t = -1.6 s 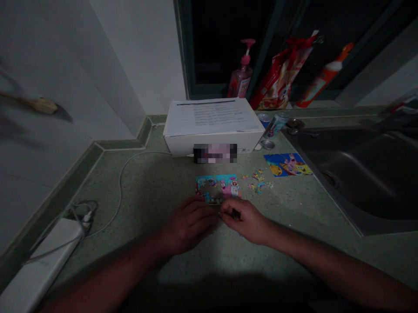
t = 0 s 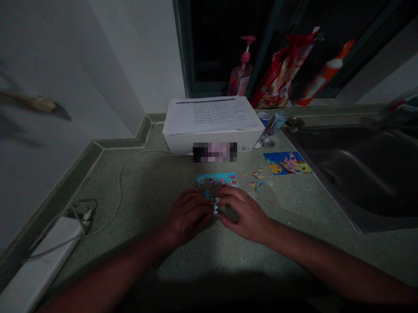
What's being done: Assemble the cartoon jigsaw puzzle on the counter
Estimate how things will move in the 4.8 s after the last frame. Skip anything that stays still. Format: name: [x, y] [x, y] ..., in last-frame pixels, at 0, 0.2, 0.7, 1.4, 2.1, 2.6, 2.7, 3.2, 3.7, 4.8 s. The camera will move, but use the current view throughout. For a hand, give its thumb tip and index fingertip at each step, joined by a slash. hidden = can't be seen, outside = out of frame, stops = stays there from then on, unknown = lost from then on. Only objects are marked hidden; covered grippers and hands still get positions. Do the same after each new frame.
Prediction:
light blue puzzle piece: [216, 209] [216, 208] [217, 209] [218, 211] hidden hidden hidden [270, 194] [269, 199] [269, 199]
left hand: [210, 214]/[213, 213] [210, 215]/[214, 215] [214, 219]/[217, 219] [201, 202]/[205, 201] [200, 202]/[205, 201] [198, 198]/[203, 199] [197, 197]/[202, 197] [195, 194]/[199, 194] stops
right hand: [220, 213]/[218, 207] [220, 213]/[219, 208] [219, 216]/[220, 214] [226, 209]/[223, 208] [220, 216]/[221, 216] [265, 172]/[261, 172] [269, 171]/[265, 172] [270, 192]/[269, 195] [264, 183]/[259, 183] [266, 186]/[266, 186]

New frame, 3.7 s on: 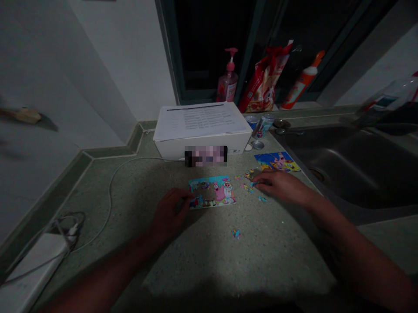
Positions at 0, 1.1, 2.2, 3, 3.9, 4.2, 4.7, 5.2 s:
small blue puzzle piece: [252, 185] [255, 186] [203, 200] [200, 197] [201, 188] [203, 186] [202, 186] [197, 191]
left hand: [188, 199]/[192, 198] [187, 199]/[192, 198] [204, 214]/[208, 212] [195, 199]/[196, 199] [190, 194]/[194, 189] stops
right hand: [257, 184]/[252, 185] [258, 186]/[259, 187] [209, 206]/[207, 206] [204, 199]/[198, 194] [206, 187]/[202, 185] [205, 187]/[201, 184] [205, 187]/[200, 184] [203, 186]/[201, 188]

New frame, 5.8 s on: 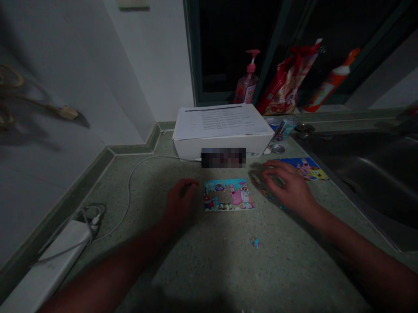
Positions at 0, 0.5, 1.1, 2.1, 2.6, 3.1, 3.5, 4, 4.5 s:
right hand: [265, 175]/[261, 175] [279, 168]/[275, 167] [284, 167]/[280, 165] [264, 191]/[261, 190] [265, 191]/[263, 190] [262, 192]/[264, 193] [263, 191]/[257, 191] stops

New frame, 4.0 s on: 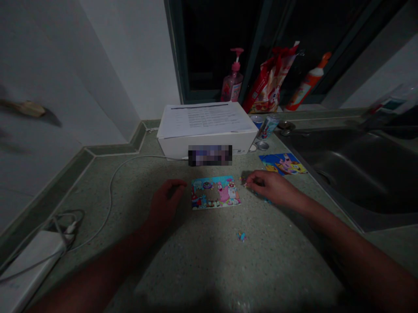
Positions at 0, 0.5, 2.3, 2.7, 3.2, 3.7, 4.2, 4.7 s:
light blue puzzle piece: [267, 201] [267, 201] [267, 201] [267, 201] [267, 200] [266, 200] [250, 200] [209, 205]
left hand: [181, 187]/[184, 186] [182, 187]/[185, 186] [182, 186]/[184, 185] [182, 186]/[184, 186] [182, 187]/[184, 186] [182, 186]/[185, 186] [192, 197]/[195, 197] [205, 213]/[209, 212]
right hand: [248, 184]/[247, 186] [248, 186]/[245, 186] [267, 176]/[264, 180] [270, 195]/[267, 197] [270, 203]/[269, 203] [269, 202]/[267, 201] [251, 202]/[252, 203] [211, 208]/[204, 202]

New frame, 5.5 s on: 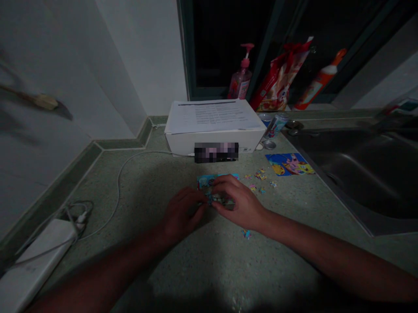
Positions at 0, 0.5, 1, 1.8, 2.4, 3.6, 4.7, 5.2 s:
light blue puzzle piece: [210, 199] [210, 198] [211, 186] [205, 185] [205, 186] hidden [204, 185] [204, 185]
left hand: [205, 203]/[208, 204] [205, 203]/[208, 202] [192, 189]/[196, 187] [193, 191]/[197, 186] [192, 192]/[197, 186] [193, 192]/[198, 187] [189, 187]/[194, 185] [188, 188]/[193, 186]
right hand: [214, 202]/[212, 196] [214, 201]/[210, 194] [217, 188]/[213, 184] [210, 190]/[206, 187] [208, 189]/[205, 189] [206, 190]/[202, 193] [252, 172]/[249, 173] [268, 166]/[264, 167]

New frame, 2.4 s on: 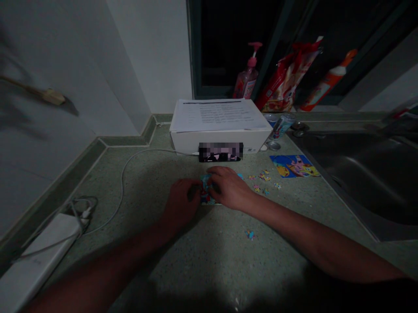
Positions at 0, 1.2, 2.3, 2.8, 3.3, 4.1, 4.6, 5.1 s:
right hand: [211, 188]/[209, 188] [210, 190]/[205, 192] [257, 173]/[253, 174] [273, 167]/[269, 168] [268, 171]/[263, 173] [265, 174]/[260, 175] [260, 187]/[256, 190] [251, 240]/[254, 237]

